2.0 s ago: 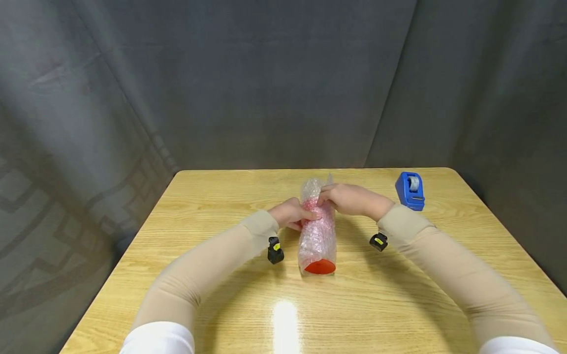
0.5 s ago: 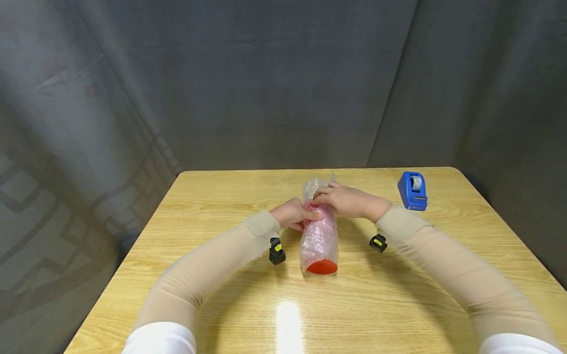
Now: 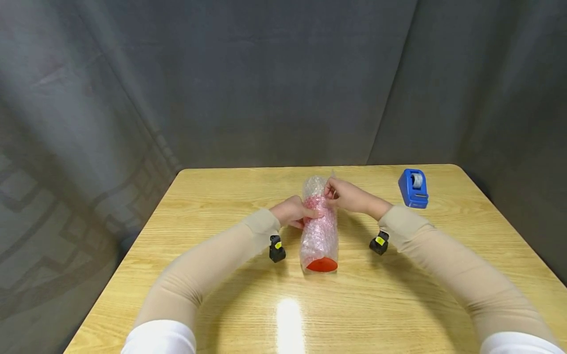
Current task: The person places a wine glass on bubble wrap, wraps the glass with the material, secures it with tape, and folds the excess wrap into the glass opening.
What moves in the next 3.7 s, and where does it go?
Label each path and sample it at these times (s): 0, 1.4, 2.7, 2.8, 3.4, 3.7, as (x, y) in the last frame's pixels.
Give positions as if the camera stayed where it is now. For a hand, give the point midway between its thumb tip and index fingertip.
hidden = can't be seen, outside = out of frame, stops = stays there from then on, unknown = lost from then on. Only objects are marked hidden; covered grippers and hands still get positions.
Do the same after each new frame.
red wine glass in bubble wrap: (320, 222) (320, 222) (320, 212) (322, 202) (335, 190) (335, 192)
left hand: (321, 217) (321, 217) (322, 204) (322, 192) (329, 191) (330, 193)
right hand: (330, 200) (335, 207) (334, 199) (338, 188) (349, 189) (348, 191)

